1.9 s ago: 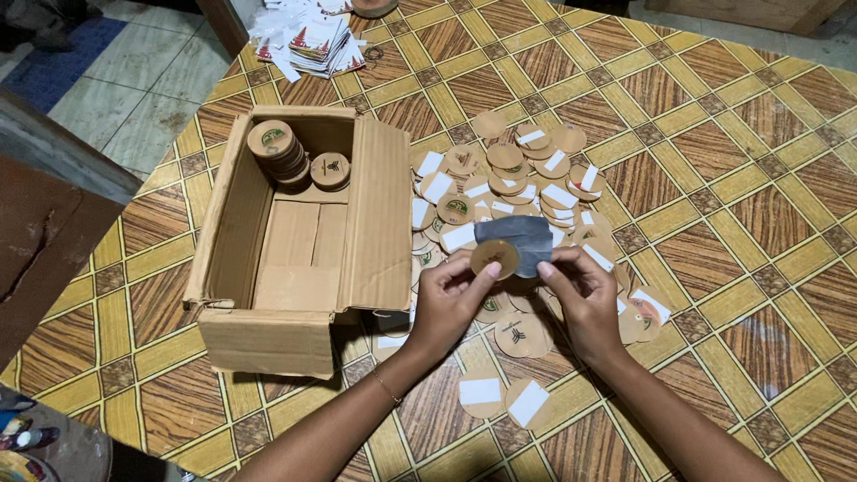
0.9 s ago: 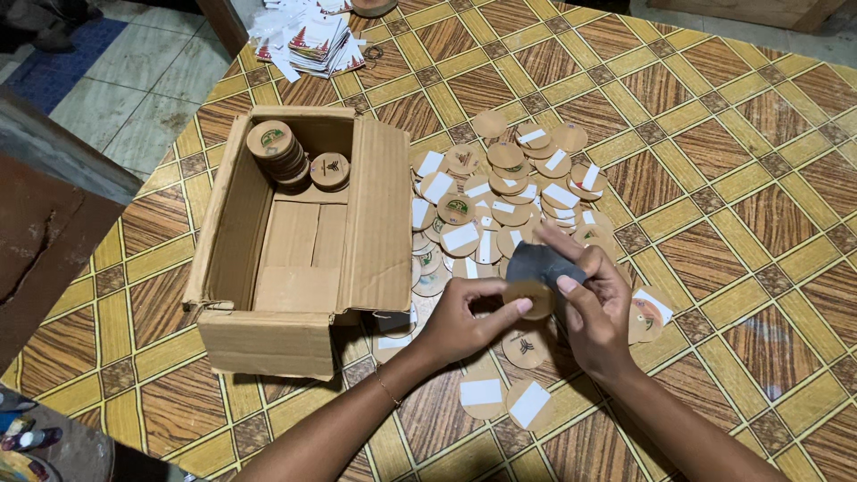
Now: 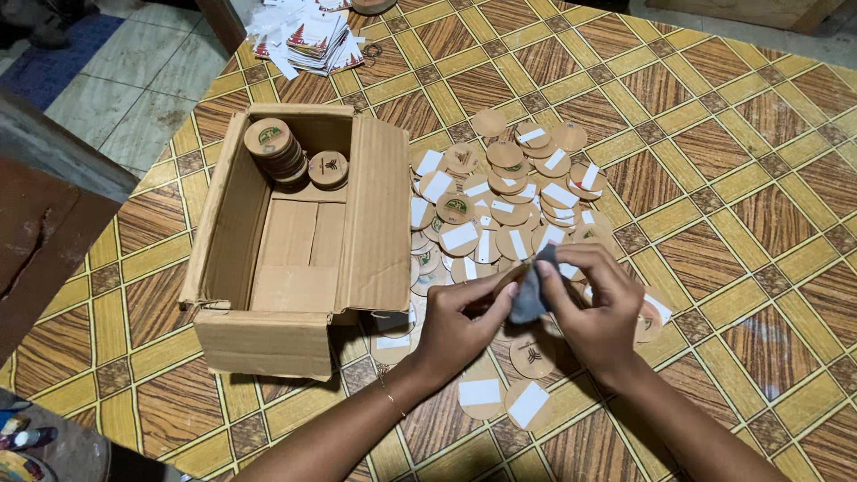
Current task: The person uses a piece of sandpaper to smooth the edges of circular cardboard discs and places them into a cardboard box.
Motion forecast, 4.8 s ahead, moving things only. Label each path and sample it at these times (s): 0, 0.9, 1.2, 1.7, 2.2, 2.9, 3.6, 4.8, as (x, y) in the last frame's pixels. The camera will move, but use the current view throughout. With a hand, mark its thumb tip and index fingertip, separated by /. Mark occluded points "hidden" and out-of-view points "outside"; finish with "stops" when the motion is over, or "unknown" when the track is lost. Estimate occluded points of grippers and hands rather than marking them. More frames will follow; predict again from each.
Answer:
gray sandpaper piece: (532, 289) (524, 282) (525, 283) (524, 295) (544, 267) (533, 275) (527, 271) (521, 278)
left hand: (514, 288)/(520, 268) (497, 292)/(506, 267) (498, 290)/(509, 255) (492, 292)/(507, 268) (502, 289)/(517, 266) (500, 285)/(518, 258) (504, 284)/(516, 260) (503, 289)/(515, 268)
right hand: (542, 264)/(550, 260) (517, 303)/(500, 276) (505, 308)/(501, 281) (511, 306)/(485, 294) (543, 277)/(516, 260) (538, 268)/(515, 250) (527, 269)/(517, 256) (524, 280)/(514, 265)

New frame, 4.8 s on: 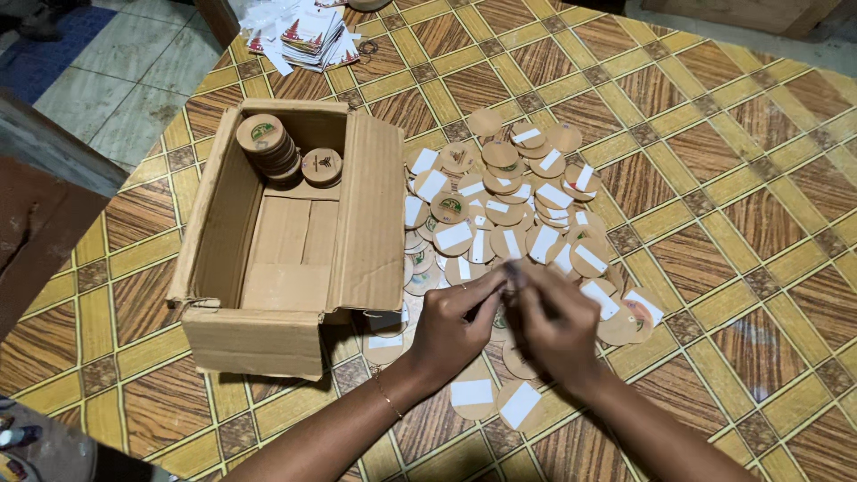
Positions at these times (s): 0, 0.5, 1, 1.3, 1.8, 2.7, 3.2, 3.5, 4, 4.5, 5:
gray sandpaper piece: (514, 278) (527, 265) (530, 270) (528, 272) (527, 263) (556, 251) (532, 261) (518, 263) (514, 272) (498, 289) (517, 276)
cardboard disc with dark emblem: (493, 288) (500, 287) (499, 285) (499, 284) (495, 285) (499, 270) (490, 272) (494, 270) (492, 282) (483, 287) (492, 280)
left hand: (497, 290)/(509, 268) (501, 288)/(518, 264) (499, 285)/(515, 261) (499, 286)/(514, 262) (502, 288)/(509, 258) (499, 277)/(495, 262) (494, 279)/(488, 247) (497, 277)/(506, 259) (486, 289)/(505, 298) (484, 292)/(490, 307) (493, 287)/(513, 276)
right hand: (518, 281)/(508, 266) (525, 263)/(517, 246) (528, 272)/(521, 256) (526, 278)/(517, 261) (525, 272)/(519, 247) (557, 251)/(552, 228) (532, 266)/(523, 242) (521, 269)/(510, 245) (516, 273)/(504, 251) (499, 293)/(485, 271) (521, 268)/(509, 249)

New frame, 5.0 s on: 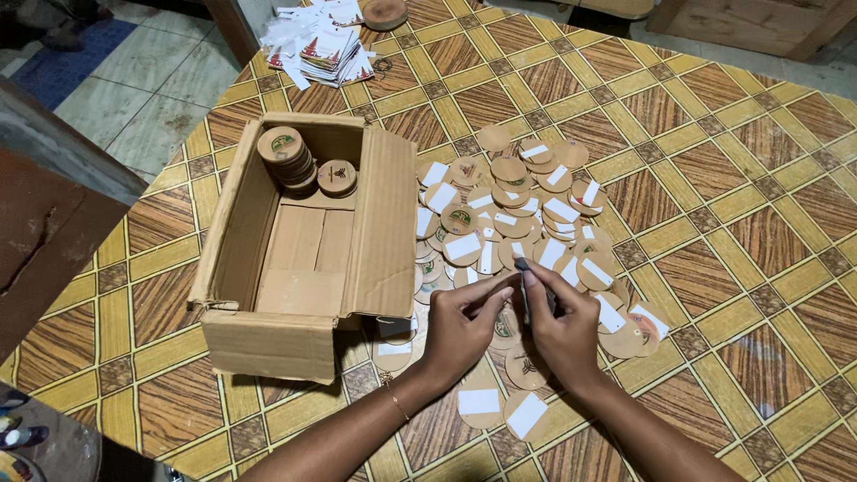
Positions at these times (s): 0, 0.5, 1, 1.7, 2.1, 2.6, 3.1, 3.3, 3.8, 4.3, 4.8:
left hand: (500, 296)/(520, 285) (511, 292)/(519, 273) (489, 271)/(501, 258) (499, 278)/(506, 270) (497, 275)/(506, 268) (498, 276)/(507, 270) (505, 280)/(510, 269) (513, 284)/(514, 274) (512, 291)/(516, 282) (510, 291)/(512, 290) (509, 292)/(512, 292)

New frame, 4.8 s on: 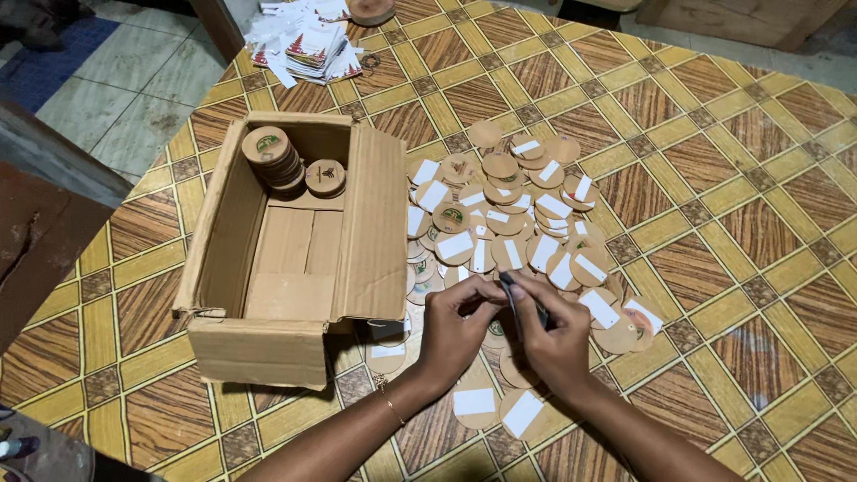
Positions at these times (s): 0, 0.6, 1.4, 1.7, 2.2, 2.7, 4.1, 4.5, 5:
gray sandpaper piece: (513, 293) (494, 298) (524, 280) (525, 280) (504, 293) (494, 299) (540, 289) stops
cardboard disc with dark emblem: (486, 295) (479, 298) (497, 294) (499, 289) (485, 282) (486, 284) (333, 168) (335, 182) (333, 180)
left hand: (504, 295)/(507, 295) (504, 292)/(511, 298) (513, 294)/(508, 291) (501, 288)/(488, 293) (472, 277)/(487, 273) (482, 271)/(490, 304) (329, 181)/(331, 179) (339, 181)/(312, 167) (320, 185)/(313, 171)
right hand: (513, 288)/(501, 269) (496, 301)/(482, 282) (529, 272)/(513, 258) (523, 284)/(510, 265) (506, 297)/(494, 277) (504, 322)/(482, 303) (540, 276)/(528, 260) stops

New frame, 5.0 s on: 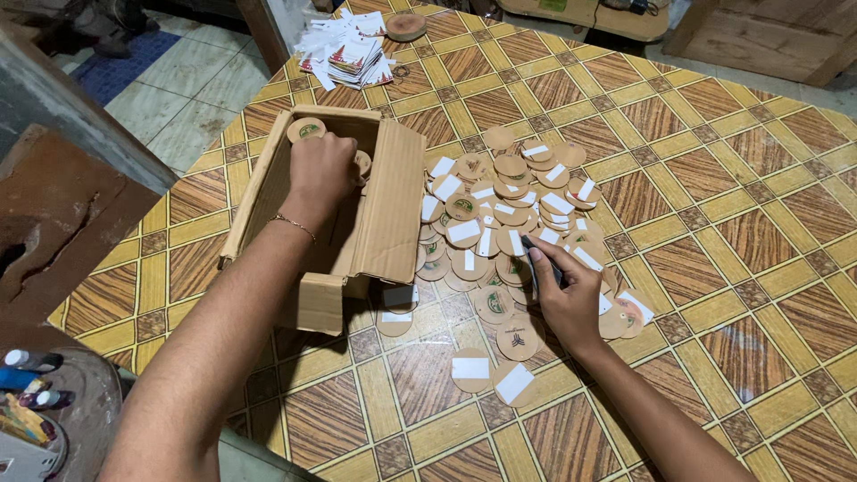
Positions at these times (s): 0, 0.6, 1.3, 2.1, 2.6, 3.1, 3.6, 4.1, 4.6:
gray sandpaper piece: (534, 262) (534, 265) (536, 262) (564, 254) (579, 247) (571, 250) (558, 245) (539, 264) (529, 246)
plain brown cardboard disc: (509, 163) (509, 163) (509, 163) (520, 199) (528, 224) (530, 243) (511, 254) (514, 264) (492, 251)
left hand: (348, 170)/(343, 158) (343, 159)/(349, 163) (335, 168)/(343, 167) (524, 171)/(519, 158) (531, 239)/(527, 231) (524, 264)/(513, 217) (511, 256)/(519, 248) (520, 262)/(526, 259) (493, 246)/(503, 248)
right hand: (537, 248)/(525, 234) (536, 248)/(526, 234) (537, 249)/(527, 233) (560, 239)/(549, 232) (578, 235)/(563, 226) (552, 236)/(556, 220) (572, 233)/(558, 227) (548, 240)/(534, 249) (515, 267)/(533, 241)

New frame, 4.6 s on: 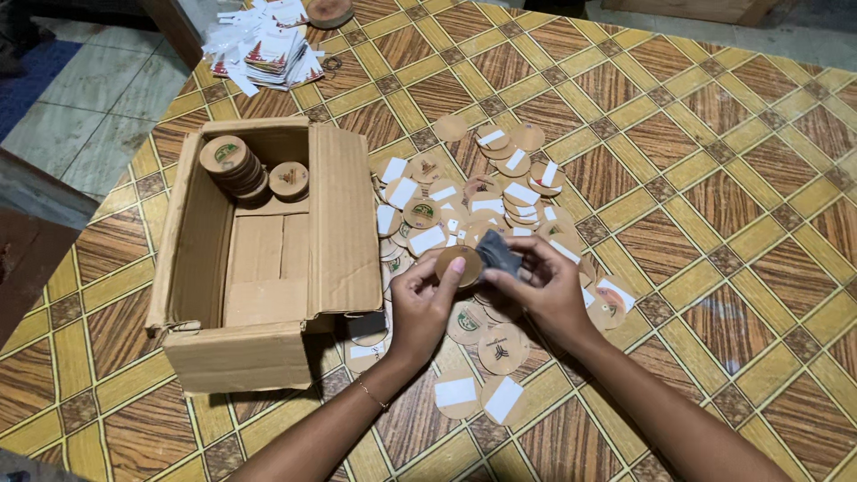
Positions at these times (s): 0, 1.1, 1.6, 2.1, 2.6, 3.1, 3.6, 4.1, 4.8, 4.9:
gray sandpaper piece: (497, 254) (473, 274) (469, 278) (470, 281) (472, 273) (476, 277) stops
plain brown cardboard disc: (458, 265) (456, 294) (454, 293) (452, 292) (450, 291) (458, 297) (463, 288) (455, 299) stops
left hand: (458, 262)/(469, 261) (469, 288)/(463, 316) (474, 290)/(470, 312) (470, 285)/(464, 315) (455, 283)/(468, 296) (471, 296)/(481, 298) (466, 291)/(481, 282) (466, 300)/(468, 308) (464, 294)/(479, 305) (467, 293)/(478, 305)
right hand: (484, 281)/(500, 248) (474, 298)/(459, 265) (465, 315)/(447, 282) (465, 317)/(447, 286) (477, 298)/(460, 256) (477, 298)/(461, 261) (485, 289)/(470, 252) (464, 306)/(455, 270) (478, 292)/(472, 253) (476, 296)/(467, 260)

